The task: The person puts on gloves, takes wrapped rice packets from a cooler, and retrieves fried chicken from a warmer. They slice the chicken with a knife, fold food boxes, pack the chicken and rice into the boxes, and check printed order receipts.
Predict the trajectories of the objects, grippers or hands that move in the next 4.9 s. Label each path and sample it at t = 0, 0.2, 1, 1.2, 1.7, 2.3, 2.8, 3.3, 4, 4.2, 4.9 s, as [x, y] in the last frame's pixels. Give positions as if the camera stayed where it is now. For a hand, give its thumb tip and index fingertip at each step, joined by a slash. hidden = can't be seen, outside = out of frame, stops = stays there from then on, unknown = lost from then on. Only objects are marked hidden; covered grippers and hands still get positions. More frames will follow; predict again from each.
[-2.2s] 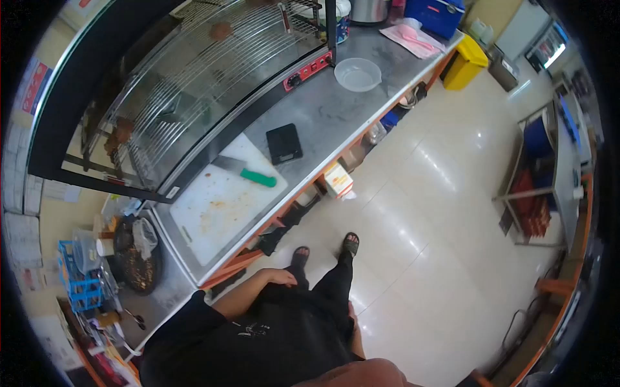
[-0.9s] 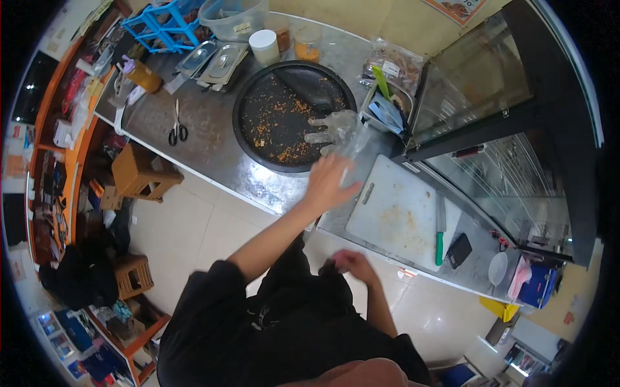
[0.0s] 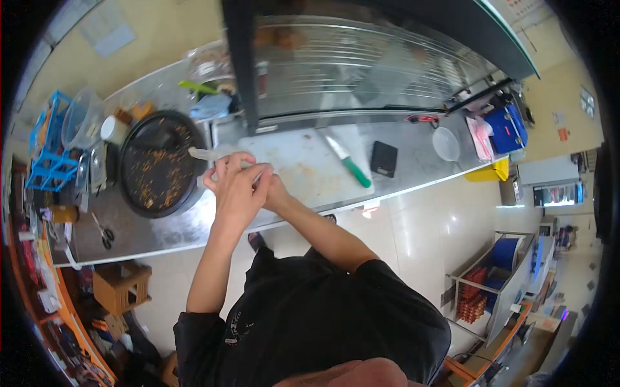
blue cooler lid: [516, 126] [516, 126] [516, 126] [516, 126] [516, 126] [517, 123] [523, 120] [515, 123] [517, 116] [519, 108] [522, 108]
left hand: [269, 177]/[266, 172] [406, 163]/[408, 142] [476, 204]/[477, 204] [486, 219]/[487, 218] [508, 192]/[509, 191] [522, 121]/[527, 119] [528, 111]/[524, 107] [533, 109]/[532, 107] [520, 116]/[521, 115] [506, 127]/[503, 123] [513, 144]/[503, 140]
right hand: [240, 190]/[235, 174] [345, 148]/[346, 124] [502, 194]/[490, 173] [510, 210]/[498, 198] [539, 197]/[538, 198] [538, 143]/[543, 141] [531, 117]/[528, 114] [526, 116]/[523, 116] [525, 113]/[522, 104] [525, 113]/[522, 107] [528, 115]/[524, 109]

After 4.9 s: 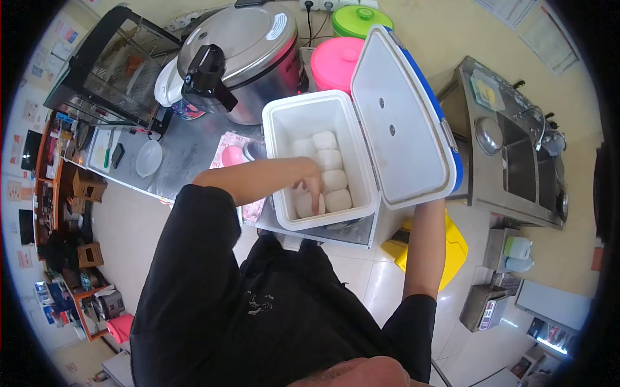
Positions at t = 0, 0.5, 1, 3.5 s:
blue cooler lid: [405, 121] [408, 119] [392, 118] hidden
white wrapped rice packets: [307, 200] [310, 196] [250, 141] [114, 164]
left hand: [312, 213]/[316, 198] [317, 213]/[324, 206] [216, 153]/[265, 118] [112, 169]/[120, 163]
right hand: [404, 140]/[407, 124] [401, 138]/[403, 123] [384, 114]/[394, 98] unknown

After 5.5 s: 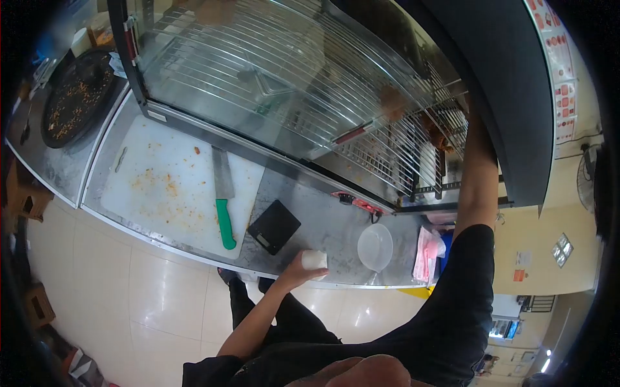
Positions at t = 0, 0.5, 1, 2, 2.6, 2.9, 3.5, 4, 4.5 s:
white wrapped rice packets: [314, 261] [315, 262] [309, 270] [106, 171] [125, 146] hidden hidden hidden hidden
fried chicken piece: hidden hidden [462, 128] [183, 189] stops
fried chicken piece: hidden hidden [462, 128] [185, 180] stops
left hand: [328, 272]/[313, 255] [327, 271]/[314, 253] [322, 282]/[307, 261] [86, 175]/[85, 169] [98, 151]/[95, 139] unknown

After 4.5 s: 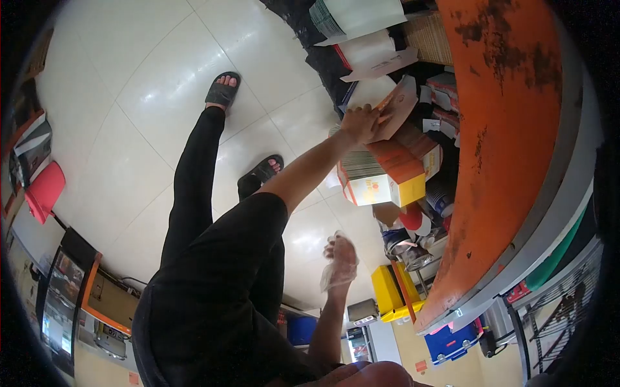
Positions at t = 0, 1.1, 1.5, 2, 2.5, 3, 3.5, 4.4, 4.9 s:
green-handled knife: [587, 209] [587, 209] [587, 209] [587, 209] [587, 209] [587, 209] [587, 209] [595, 189] [581, 179]
cardboard food box: [387, 103] [411, 139] [166, 204] hidden hidden hidden hidden hidden hidden
cardboard food box: [387, 103] [409, 141] [220, 180] hidden hidden hidden hidden hidden hidden
left hand: [377, 128]/[377, 110] [392, 154]/[395, 146] [131, 293]/[131, 290] unknown
right hand: [345, 247]/[339, 236] [388, 114]/[392, 114] [298, 239]/[312, 224] unknown

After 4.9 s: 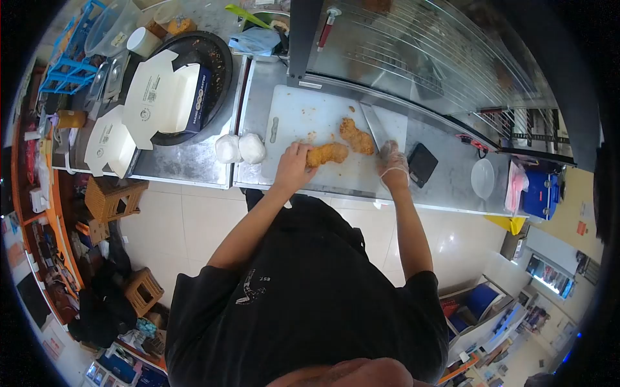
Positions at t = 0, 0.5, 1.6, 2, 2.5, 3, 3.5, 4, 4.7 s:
green-handled knife: [381, 143] [371, 181] [338, 156] [349, 157] [347, 153] [323, 165] [317, 154] [316, 164] [382, 195]
fried chicken piece: [325, 154] [324, 149] [317, 145] stops
left hand: [315, 168]/[310, 149] [315, 163]/[305, 147] [354, 113]/[349, 112] [370, 115]/[368, 115] [364, 108]/[360, 114] [334, 111]/[333, 118] [325, 99]/[323, 108] [304, 112]/[305, 113] [359, 130]/[367, 123]
right hand: [383, 163]/[393, 142] [374, 196]/[376, 186] [339, 168]/[341, 153] [352, 175]/[355, 160] [350, 168]/[354, 154] [324, 174]/[329, 171] [322, 173]/[321, 160] [315, 176]/[315, 164] [379, 204]/[383, 204]

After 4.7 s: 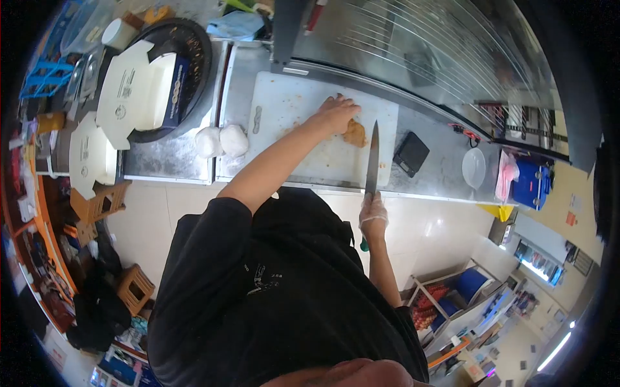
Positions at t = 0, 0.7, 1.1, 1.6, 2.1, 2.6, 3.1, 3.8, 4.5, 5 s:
green-handled knife: [371, 186] [363, 164] [358, 148] [364, 148] [370, 150] [356, 164] [348, 154] [339, 152] [381, 128] [385, 142]
fried chicken piece: [353, 132] [352, 145] [352, 145] [352, 145] [352, 145] [352, 145] [352, 145] [352, 145] [352, 145] [343, 143]
left hand: [347, 119]/[356, 111] [389, 122]/[388, 119] [386, 109]/[381, 108] [392, 111]/[384, 113] [402, 120]/[391, 120] [395, 120]/[387, 125] [377, 108]/[370, 114] [284, 80]/[307, 90] [189, 174]/[204, 174] [181, 176]/[196, 175]
right hand: [369, 196]/[372, 196] [363, 178]/[366, 175] [360, 165]/[363, 160] [362, 165]/[366, 162] [371, 166]/[374, 163] [355, 177]/[360, 176] [349, 165]/[353, 161] [337, 169]/[340, 162] [388, 144]/[394, 136] [328, 145]/[356, 127]

